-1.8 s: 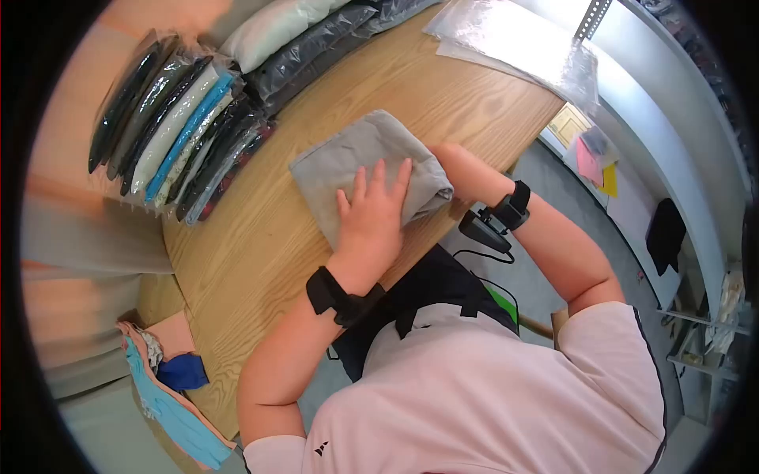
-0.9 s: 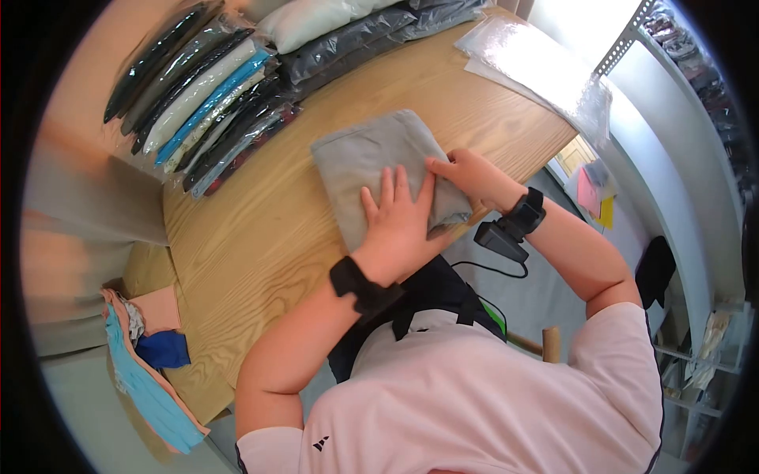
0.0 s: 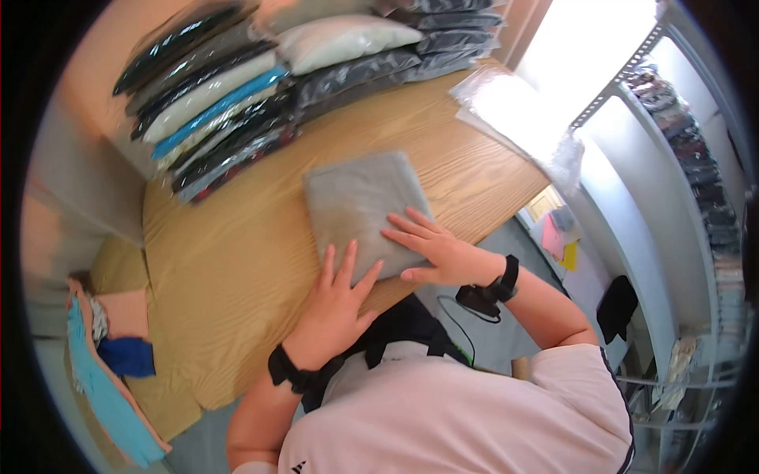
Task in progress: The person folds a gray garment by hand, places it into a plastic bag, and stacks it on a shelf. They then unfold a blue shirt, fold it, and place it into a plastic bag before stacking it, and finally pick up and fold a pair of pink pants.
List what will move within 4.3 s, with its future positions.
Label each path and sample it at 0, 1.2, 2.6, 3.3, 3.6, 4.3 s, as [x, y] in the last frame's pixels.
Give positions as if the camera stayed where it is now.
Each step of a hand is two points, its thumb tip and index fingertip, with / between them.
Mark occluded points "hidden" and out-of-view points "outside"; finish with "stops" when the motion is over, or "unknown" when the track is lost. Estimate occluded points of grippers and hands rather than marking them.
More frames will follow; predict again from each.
clear plastic bag: [519, 118] [516, 111] [507, 104] [184, 266] [165, 293] [186, 328]
right hand: [405, 276]/[389, 233] [514, 137]/[521, 139] [487, 128]/[473, 126] [279, 351]/[253, 322] [425, 169]/[438, 154] [399, 204]/[387, 201]

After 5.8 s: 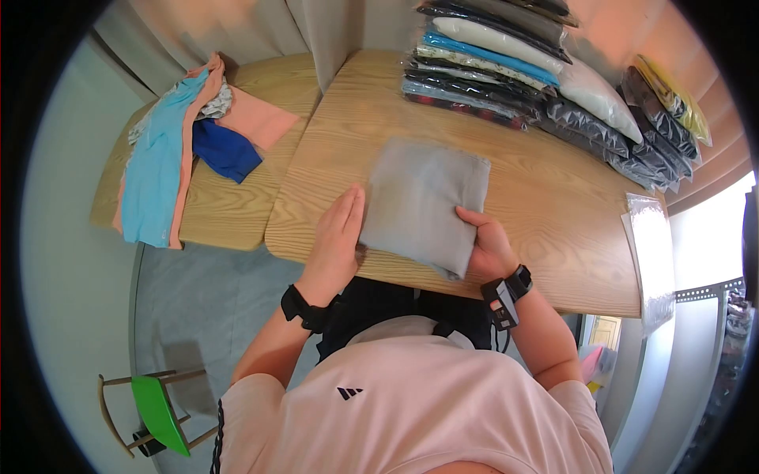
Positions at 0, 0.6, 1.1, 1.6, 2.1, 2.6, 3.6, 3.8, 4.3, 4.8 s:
folded gray garment: [425, 205] [378, 188] [352, 161] [316, 112] [307, 115] [307, 115] [467, 202] [473, 205] [475, 210] [471, 220]
clear plastic bag: [397, 201] [368, 195] [346, 170] [325, 146] [326, 152] [332, 167] [451, 247] [456, 249] [460, 242] [461, 222]
left hand: [350, 239]/[362, 190] [364, 298]/[382, 275] [406, 265]/[377, 228] [401, 272]/[377, 232] [382, 274]/[367, 240] [242, 177]/[245, 186] [360, 238]/[364, 219] [369, 255]/[402, 236] [372, 257]/[385, 251] [370, 212]/[373, 242]
right hand: [457, 210]/[438, 207] [399, 204]/[387, 201] [365, 180]/[354, 175] [324, 125]/[321, 122] [336, 187]/[329, 188] [394, 128]/[403, 139] [545, 284]/[558, 256] [530, 282]/[529, 255] [533, 281]/[523, 268] [541, 256]/[527, 273]

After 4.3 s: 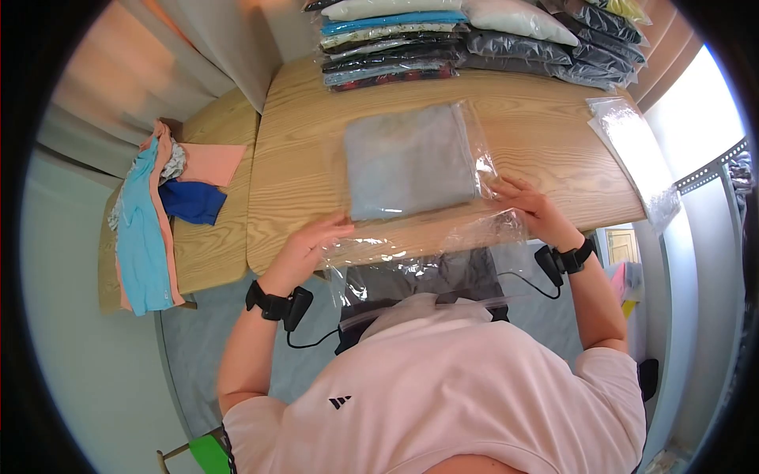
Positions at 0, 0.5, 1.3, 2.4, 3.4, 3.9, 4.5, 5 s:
folded gray garment: [410, 161] [411, 175] [406, 176] [403, 164] [405, 172] stops
clear plastic bag: [417, 199] [411, 182] [412, 181] [407, 171] [408, 176] [406, 175] [410, 183] [406, 176]
left hand: [338, 243]/[350, 233] [323, 203]/[337, 229] [326, 201]/[331, 230] [411, 208]/[405, 157] [391, 228]/[402, 185] [394, 228]/[402, 185] [318, 220]/[318, 192] [366, 244]/[373, 198]
right hand: [510, 213]/[494, 204] [507, 185]/[500, 207] [455, 205]/[454, 181] [412, 201]/[405, 167] unknown

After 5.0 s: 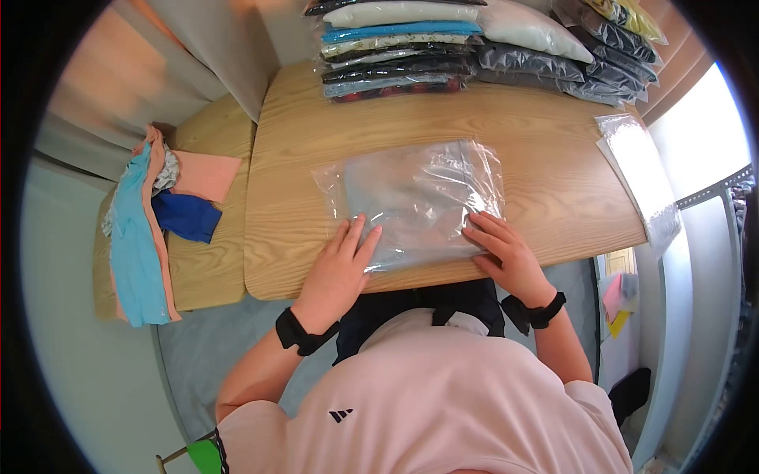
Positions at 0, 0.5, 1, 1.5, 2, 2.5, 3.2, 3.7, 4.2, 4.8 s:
folded gray garment: [410, 204] [408, 184] [385, 139] [398, 151] [404, 217] [407, 216] [405, 214] [406, 211] [402, 211] [408, 208]
clear plastic bag: [412, 205] [412, 182] [382, 136] [391, 143] [399, 216] [401, 215] [400, 213] stops
left hand: [369, 274]/[377, 230] [329, 183]/[332, 188] [260, 140]/[284, 124] [297, 149]/[303, 151] [302, 203]/[307, 219] [305, 159]/[307, 169] [312, 161]/[314, 172] [323, 235]/[327, 248] stops
right hand: [481, 260]/[468, 232] [499, 235]/[490, 173] [462, 140]/[459, 141] [488, 128]/[485, 151] [496, 193]/[496, 206] [485, 159]/[492, 172] [483, 157]/[486, 173] [488, 226]/[496, 248] [479, 228]/[485, 236] [495, 224]/[498, 238]

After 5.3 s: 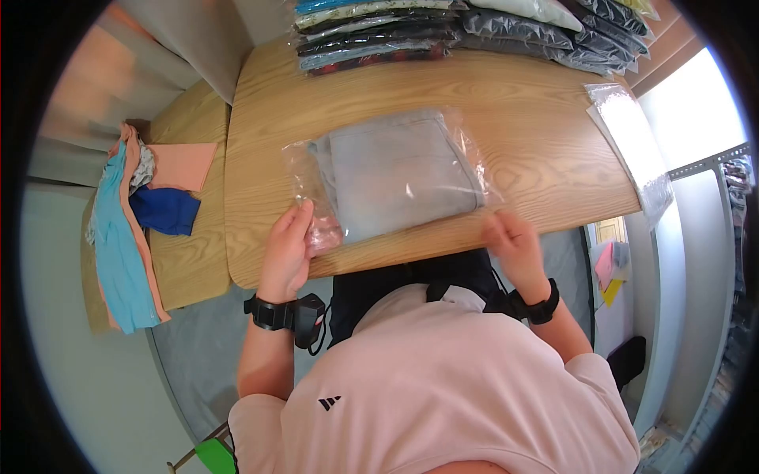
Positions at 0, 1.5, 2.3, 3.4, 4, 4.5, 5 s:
folded gray garment: [395, 173] hidden outside outside stops
clear plastic bag: [391, 175] hidden outside outside stops
light blue shirt: [120, 246] [120, 246] [120, 246] [118, 255] [107, 239] [141, 261] [242, 138]
left hand: [307, 200]/[319, 217] [277, 237]/[298, 253] [283, 243]/[299, 254] [134, 246]/[128, 251] [68, 220]/[66, 222] unknown

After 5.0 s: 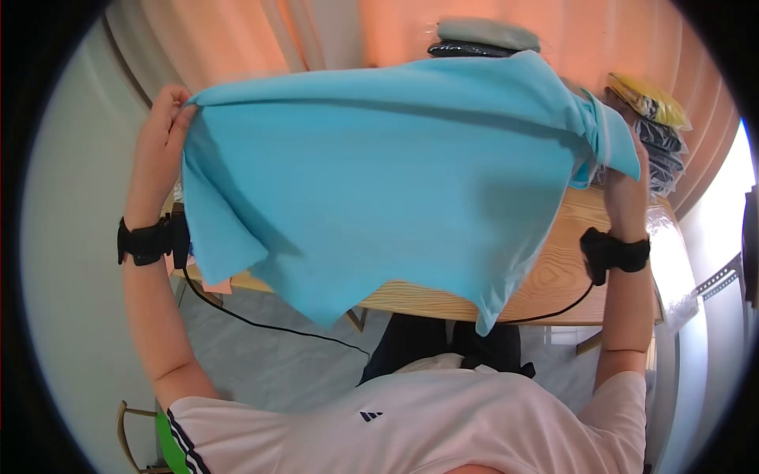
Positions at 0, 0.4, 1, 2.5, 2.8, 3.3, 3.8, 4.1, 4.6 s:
light blue shirt: [397, 184] [458, 178] [452, 243] [443, 251] [441, 248] [434, 253] [452, 259] [448, 258] [444, 257]
left hand: [191, 103]/[187, 104] [159, 89]/[162, 79] [389, 151]/[390, 143] [356, 171]/[358, 169] [326, 157]/[324, 152] [265, 240]/[266, 226] [306, 268]/[303, 259] [306, 268]/[305, 271] [296, 304]/[288, 297]
right hand: [605, 137]/[598, 112] [642, 233]/[646, 203] [567, 236]/[573, 221] [543, 215]/[545, 204] [542, 217]/[545, 210] [559, 211]/[561, 200] [539, 345]/[538, 337] [524, 339]/[522, 329] [543, 340]/[537, 340]

